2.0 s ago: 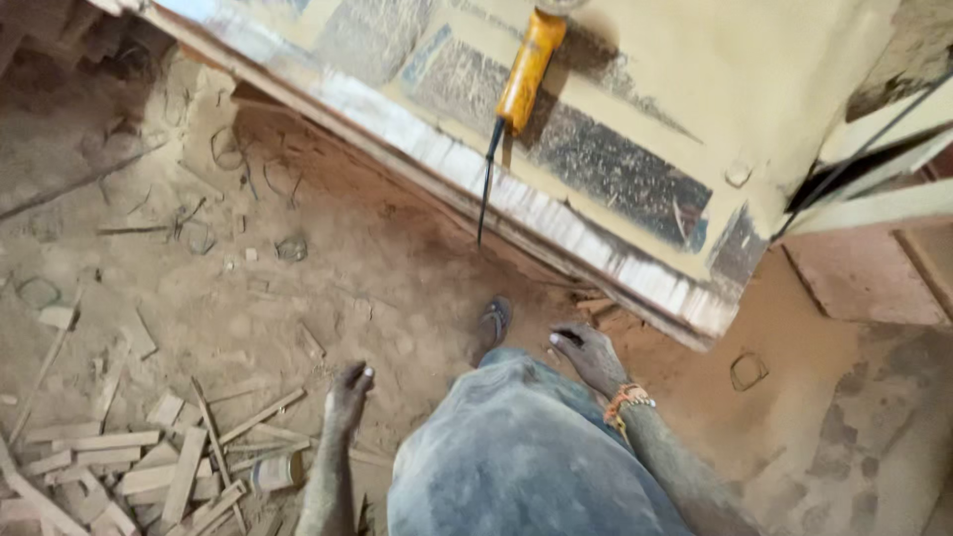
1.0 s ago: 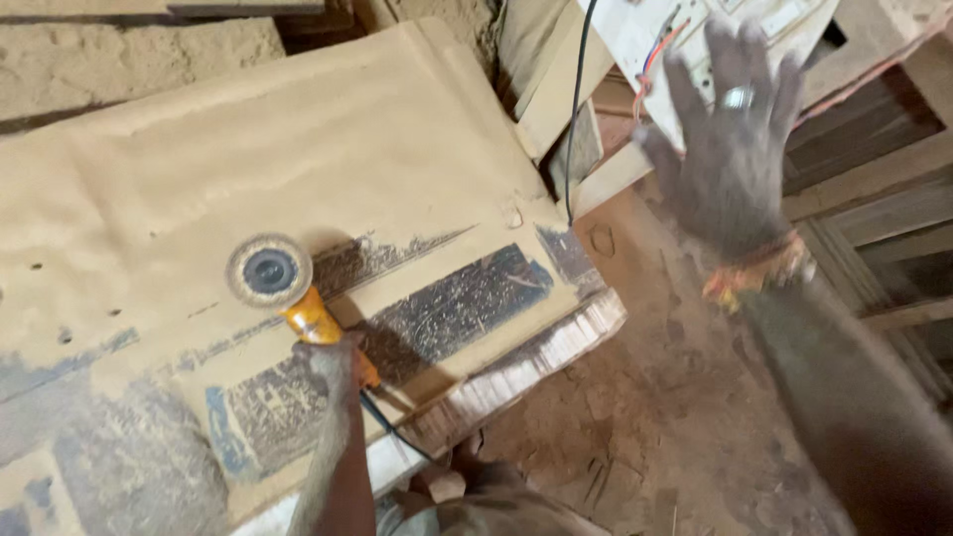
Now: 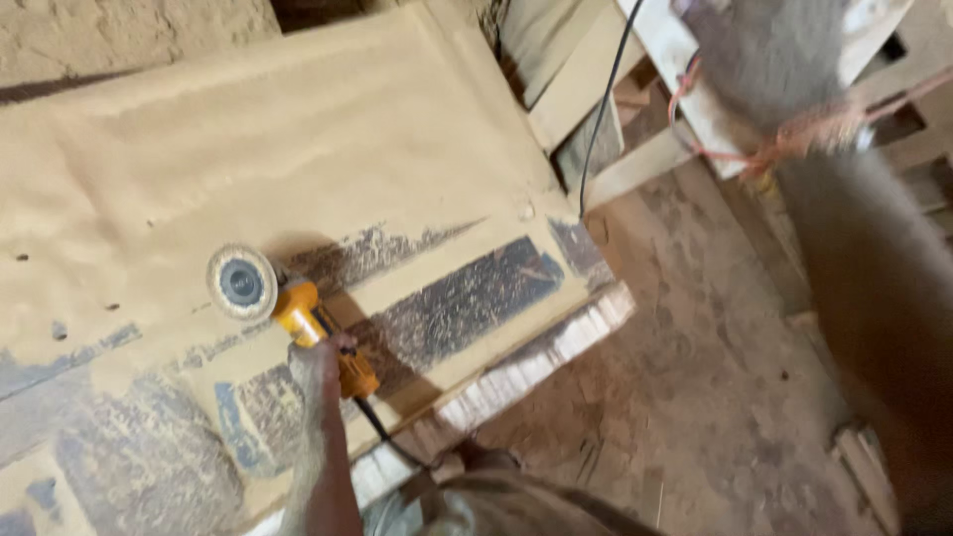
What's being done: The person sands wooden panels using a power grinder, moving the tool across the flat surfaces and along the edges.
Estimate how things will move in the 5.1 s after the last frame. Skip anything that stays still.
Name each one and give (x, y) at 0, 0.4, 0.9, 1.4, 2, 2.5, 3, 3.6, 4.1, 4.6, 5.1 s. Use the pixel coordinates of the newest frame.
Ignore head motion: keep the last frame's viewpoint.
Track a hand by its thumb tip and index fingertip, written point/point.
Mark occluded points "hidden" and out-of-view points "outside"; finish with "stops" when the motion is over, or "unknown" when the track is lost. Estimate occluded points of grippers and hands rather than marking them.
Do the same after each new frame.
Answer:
yellow angle grinder: (302, 316) (283, 365) (456, 518) outside outside outside outside outside outside outside outside
left hand: (343, 330)/(327, 327) (326, 392)/(314, 379) outside/(473, 483) outside outside outside outside outside outside outside outside
right hand: (696, 23)/(713, 2) (507, 431)/(507, 381) (464, 481)/(445, 447) outside/(460, 504) outside outside outside outside/(286, 510) outside outside outside

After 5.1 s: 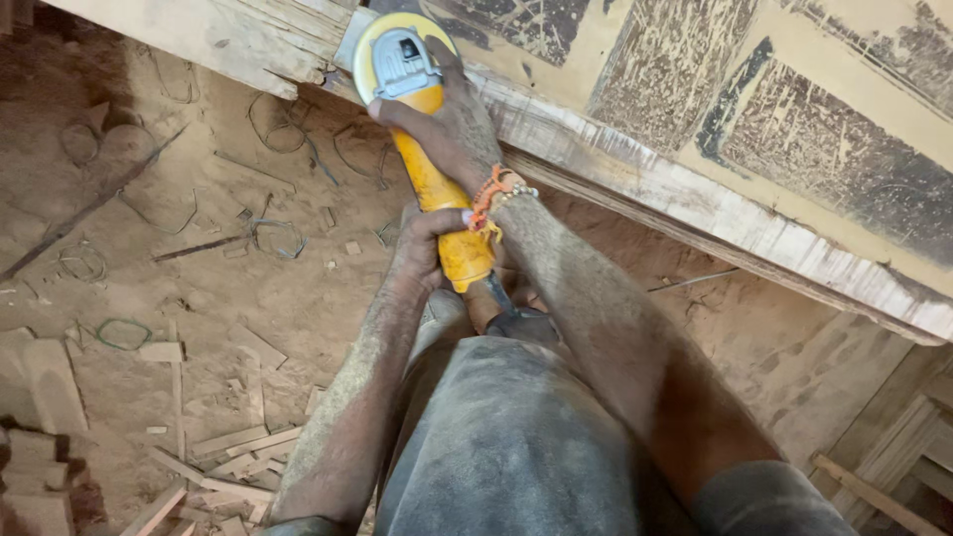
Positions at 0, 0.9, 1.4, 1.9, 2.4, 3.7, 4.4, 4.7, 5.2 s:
yellow angle grinder: (424, 146) (584, 203) (659, 218) (739, 247) (748, 256) (570, 198) (684, 251) (731, 262) (643, 192)
left hand: (465, 217)/(474, 200) (597, 281)/(598, 257) (664, 293)/(662, 272) (733, 319)/(724, 304) (746, 328)/(743, 302) (590, 272)/(587, 247) (687, 320)/(685, 295) (727, 329)/(724, 303) (646, 264)/(640, 250)
right hand: (377, 115)/(429, 40) (564, 173)/(618, 123) (652, 191)/(700, 153) (748, 221)/(782, 199) (752, 231)/(789, 207) (549, 171)/(597, 119) (682, 230)/(718, 200) (735, 238)/(770, 218) (638, 163)/(686, 125)

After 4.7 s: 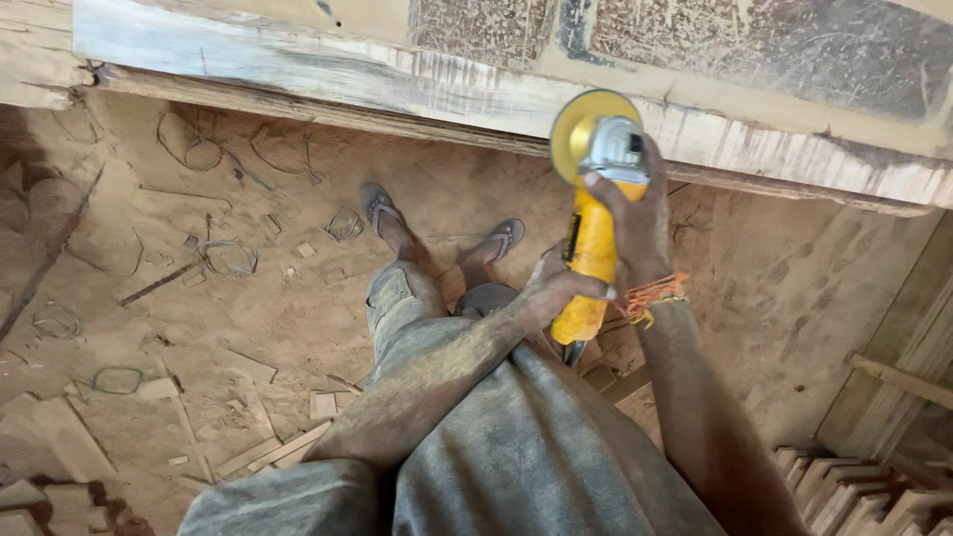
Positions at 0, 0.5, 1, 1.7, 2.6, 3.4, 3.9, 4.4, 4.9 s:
yellow angle grinder: (599, 208) (438, 164) (340, 156) (545, 188) (420, 181) (301, 169) (524, 208) (666, 251) (714, 265)
left hand: (607, 293)/(610, 258) (473, 247)/(477, 228) (383, 238)/(396, 212) (560, 268)/(559, 249) (457, 261)/(461, 236) (357, 249)/(368, 218) (527, 284)/(534, 260) (655, 319)/(658, 291) (695, 327)/(695, 296)
right hand: (587, 179)/(640, 136) (397, 138)/(462, 65) (271, 130)/(349, 44) (519, 156)/(584, 102) (385, 147)/(413, 80) (236, 148)/(252, 60) (505, 172)/(555, 119) (660, 217)/(713, 182) (726, 225)/(786, 200)

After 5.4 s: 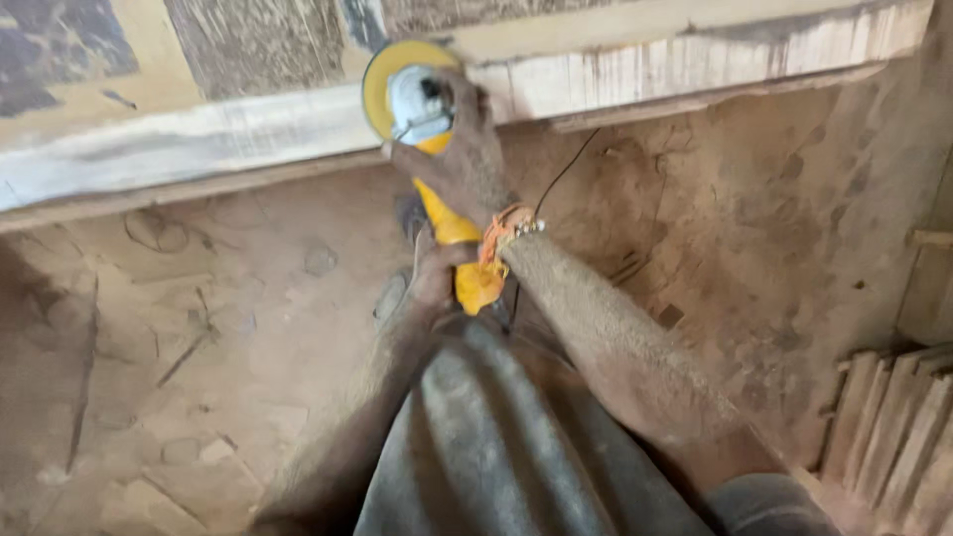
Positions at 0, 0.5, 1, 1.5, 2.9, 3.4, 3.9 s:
yellow angle grinder: (438, 171) (508, 176) (636, 159) (732, 144) (580, 168) (669, 173) (775, 158)
left hand: (478, 250)/(484, 223) (542, 254)/(547, 235) (659, 241)/(658, 209) (747, 231)/(743, 197) (613, 247)/(611, 218) (696, 254)/(690, 212) (792, 244)/(789, 211)
right hand: (393, 158)/(445, 79) (470, 156)/(527, 84) (610, 128)/(666, 64) (725, 100)/(780, 52) (542, 148)/(603, 66) (640, 151)/(697, 79) (766, 118)/(819, 70)

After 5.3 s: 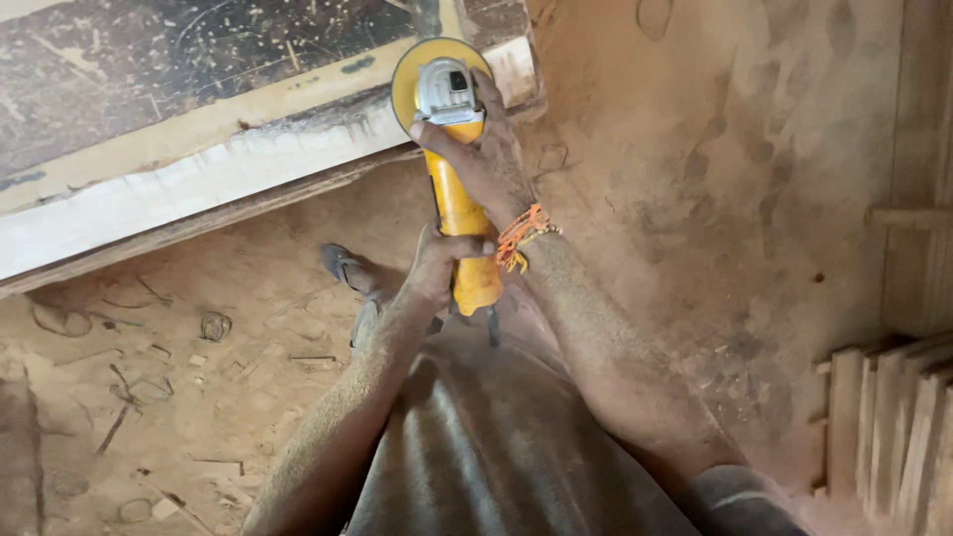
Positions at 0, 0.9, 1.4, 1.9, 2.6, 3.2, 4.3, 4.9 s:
yellow angle grinder: (456, 171) (497, 191) (465, 181) (489, 167) (319, 209) (462, 170) (509, 168) (499, 181)
left hand: (489, 247)/(493, 228) (513, 272)/(519, 250) (493, 262)/(495, 236) (520, 241)/(524, 210) (379, 267)/(384, 247) (509, 241)/(509, 216) (531, 248)/(534, 223) (520, 263)/(523, 237)
right hand: (421, 132)/(478, 72) (474, 156)/(524, 110) (432, 152)/(477, 96) (453, 127)/(501, 60) (254, 205)/(285, 107) (417, 148)/(466, 65) (484, 131)/(535, 77) (475, 151)/(529, 96)

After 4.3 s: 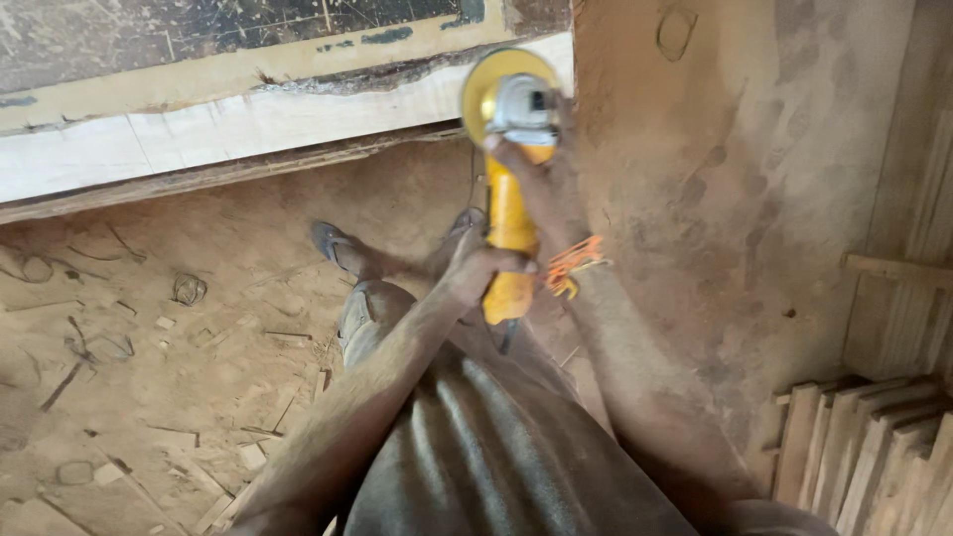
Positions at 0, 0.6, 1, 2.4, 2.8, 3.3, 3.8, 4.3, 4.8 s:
yellow angle grinder: (514, 182) (502, 193) (463, 183) (379, 191) (460, 184) (283, 218) (58, 310) (31, 371) (46, 381)
long pale wooden plank: (45, 164) (45, 164) (45, 164) (45, 164) (45, 164) (45, 164) (45, 164) (318, 130) (300, 84)
left hand: (528, 266)/(533, 239) (516, 279)/(520, 253) (497, 260)/(502, 236) (415, 269)/(420, 241) (483, 264)/(483, 232) (343, 286)/(348, 263) (149, 344)/(147, 303) (107, 403)/(112, 361) (130, 392)/(128, 352)
right hand: (494, 142)/(549, 92) (482, 161)/(541, 110) (430, 143)/(459, 77) (345, 165)/(394, 99) (437, 142)/(478, 85) (242, 201)/(236, 129) outside (292, 221)/(253, 131) (273, 140)/(272, 84)

